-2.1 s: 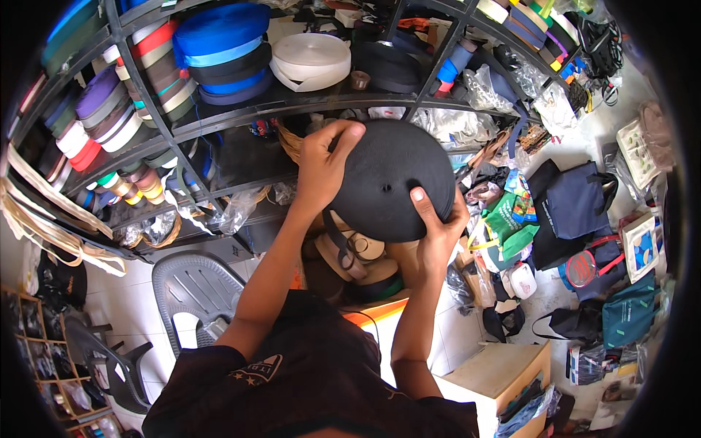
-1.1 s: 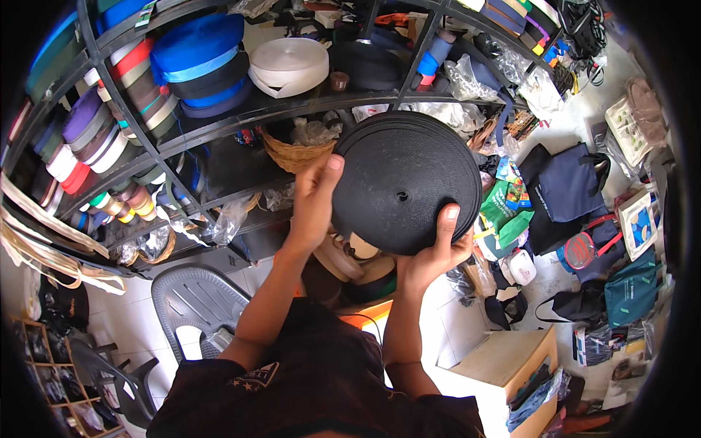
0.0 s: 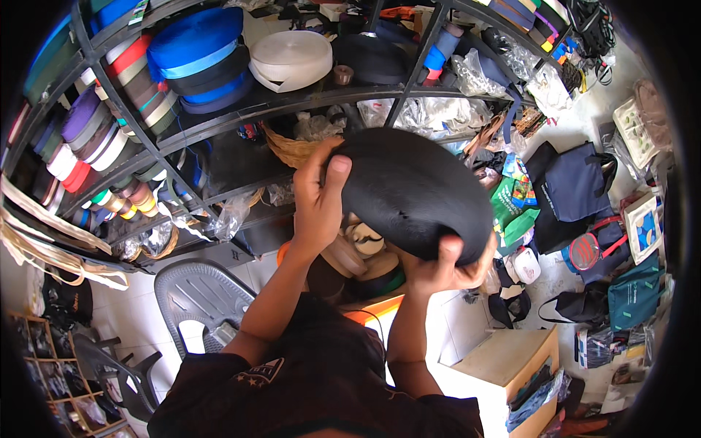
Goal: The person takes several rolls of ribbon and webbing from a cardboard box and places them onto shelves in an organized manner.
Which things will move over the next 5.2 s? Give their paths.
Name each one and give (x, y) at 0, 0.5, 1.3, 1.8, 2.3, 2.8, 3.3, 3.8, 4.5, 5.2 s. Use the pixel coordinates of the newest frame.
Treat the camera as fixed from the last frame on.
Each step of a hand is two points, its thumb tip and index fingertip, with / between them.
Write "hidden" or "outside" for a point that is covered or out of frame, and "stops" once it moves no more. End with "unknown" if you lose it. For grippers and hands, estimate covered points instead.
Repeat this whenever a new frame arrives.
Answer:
large black webbing roll: (413, 197) (413, 195) (393, 220) (400, 222) (424, 202) (417, 191) (412, 182) (415, 173) (429, 167) (413, 170)
left hand: (348, 158)/(345, 145) (356, 143)/(357, 148) (382, 172)/(378, 174) (387, 179)/(378, 172) (356, 163)/(359, 155) (328, 152)/(344, 150) (328, 154)/(330, 142) (332, 154)/(332, 143) (350, 142)/(347, 123) (370, 143)/(354, 132)
right hand: (450, 231)/(480, 209) (444, 211)/(471, 188) (443, 190)/(442, 182) (438, 204)/(450, 184) (476, 216)/(495, 190) (441, 230)/(479, 181) (439, 216)/(469, 174) (467, 213)/(482, 179) (490, 223)/(503, 182) (447, 208)/(479, 169)

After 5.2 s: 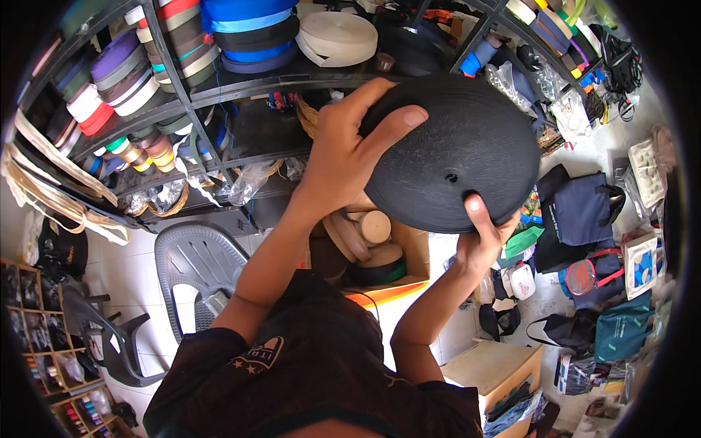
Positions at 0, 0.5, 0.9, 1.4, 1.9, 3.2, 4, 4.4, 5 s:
large black webbing roll: (451, 154) (434, 150) (440, 159) (438, 150) (433, 154) (468, 143) (349, 32) (344, 28) (350, 31)
left hand: (427, 118)/(407, 109) (420, 113)/(402, 112) (427, 125)/(410, 118) (392, 114)/(388, 110) (369, 113)/(380, 108) (389, 117)/(389, 88) (325, 37)/(300, 35) (332, 46)/(304, 34) (325, 73)/(308, 58)
right hand: (475, 196)/(505, 168) (461, 175)/(474, 161) (471, 183)/(480, 166) (470, 180)/(472, 169) (483, 178)/(484, 161) (501, 206)/(491, 173) (350, 61)/(398, 32) (351, 50)/(391, 34) (371, 60)/(409, 46)

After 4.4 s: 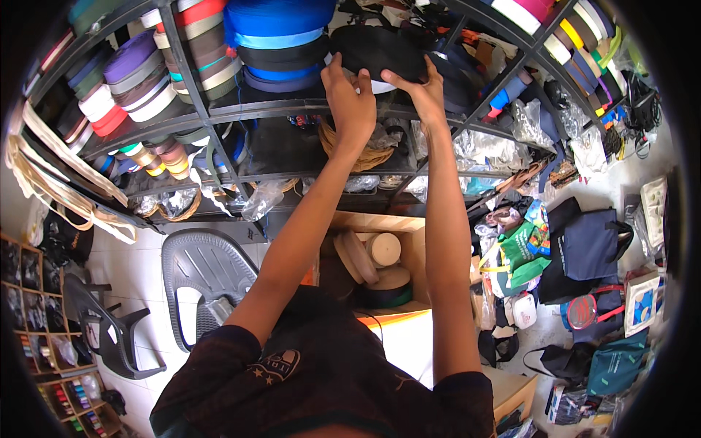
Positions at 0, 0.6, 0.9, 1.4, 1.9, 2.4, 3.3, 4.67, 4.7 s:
cream webbing roll: (383, 250) (383, 250) (383, 250) (383, 250) (384, 248) (382, 253) (393, 285) (414, 281) (414, 282)
left hand: (364, 72)/(335, 54) (355, 100)/(338, 82) (321, 223)/(323, 223) (343, 290)/(343, 291) (334, 309)/(330, 310) (336, 309)/(333, 309) (383, 306)/(390, 278) (406, 273)/(404, 255) (408, 273)/(405, 255)
right hand: (383, 77)/(424, 60) (403, 89)/(441, 76) (434, 216)/(438, 212) (380, 285)/(385, 283) (379, 259)/(401, 244) (380, 256)/(401, 249) (397, 296)/(402, 272) (437, 284)/(446, 269) (438, 283)/(446, 269)

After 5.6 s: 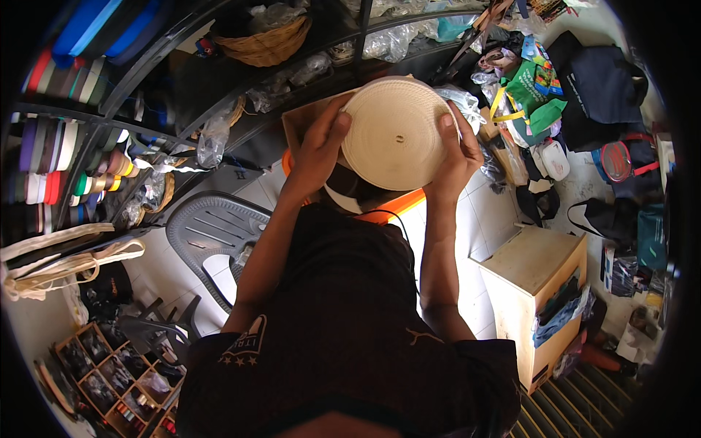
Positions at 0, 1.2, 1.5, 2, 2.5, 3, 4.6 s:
cream webbing roll: (398, 134) (363, 94) (339, 52) outside hidden hidden hidden
left hand: (350, 112)/(357, 101) (308, 90)/(329, 85) (254, 50)/(266, 44) unknown
right hand: (443, 117)/(448, 105) (421, 89)/(418, 74) (397, 37)/(398, 21) unknown

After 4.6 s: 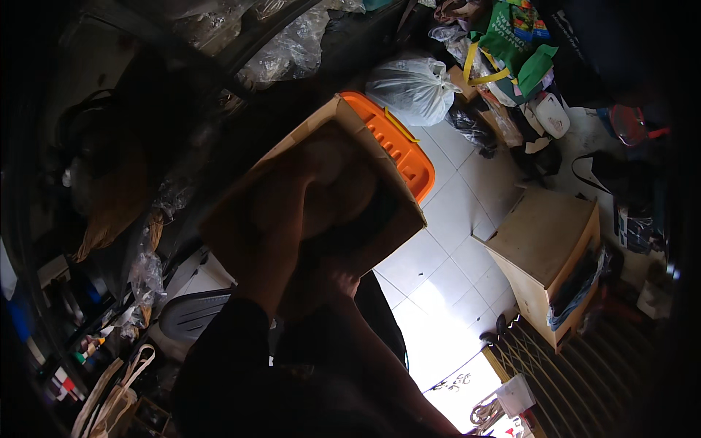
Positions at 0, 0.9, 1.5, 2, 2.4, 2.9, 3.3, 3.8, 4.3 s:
light grey webbing roll: (328, 164) (319, 157) (319, 237) (290, 328) (283, 356) (284, 339) (278, 346) (272, 373) (296, 330)
left hand: (323, 167)/(321, 159) (305, 163)/(307, 157) (306, 288)/(281, 254) (266, 389)/(222, 346) (237, 408)/(208, 367) (223, 378)/(224, 345) (218, 386)/(214, 350) (231, 417)/(219, 378) (212, 325)/(222, 301)
right hand: (318, 270)/(327, 263) (318, 269)/(327, 267) (332, 268)/(339, 243) (316, 357)/(339, 322) (298, 386)/(308, 356) (314, 356)/(303, 326) (285, 383)/(284, 340) (284, 418)/(258, 377) outside

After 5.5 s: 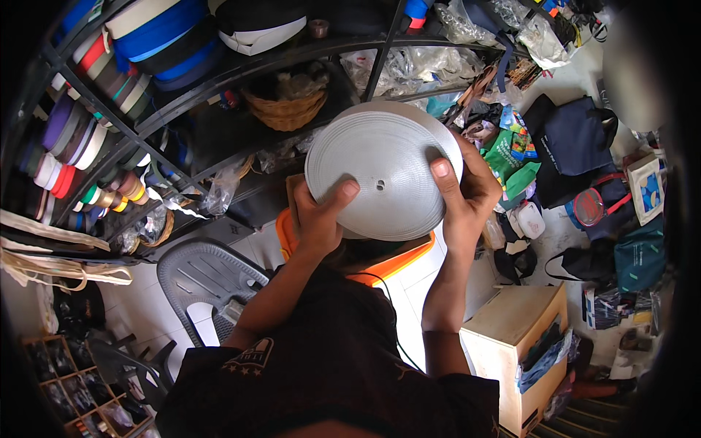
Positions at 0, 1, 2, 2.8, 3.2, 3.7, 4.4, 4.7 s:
light grey webbing roll: (382, 172) (323, 129) (362, 187) (350, 185) (344, 154) (357, 162) (347, 147) (366, 158)
left hand: (348, 182)/(334, 165) (297, 154)/(307, 131) (330, 162)/(328, 142) (310, 145)/(310, 122) (269, 147)/(287, 123) (305, 131)/(326, 127) (283, 146)/(308, 130) (317, 142)/(327, 135)
right hand: (432, 157)/(446, 125) (380, 183)/(404, 144) (408, 161)/(408, 136) (412, 145)/(403, 132) (416, 139)/(411, 112) (408, 126)/(401, 111) (406, 126)/(403, 103) (421, 128)/(420, 106)

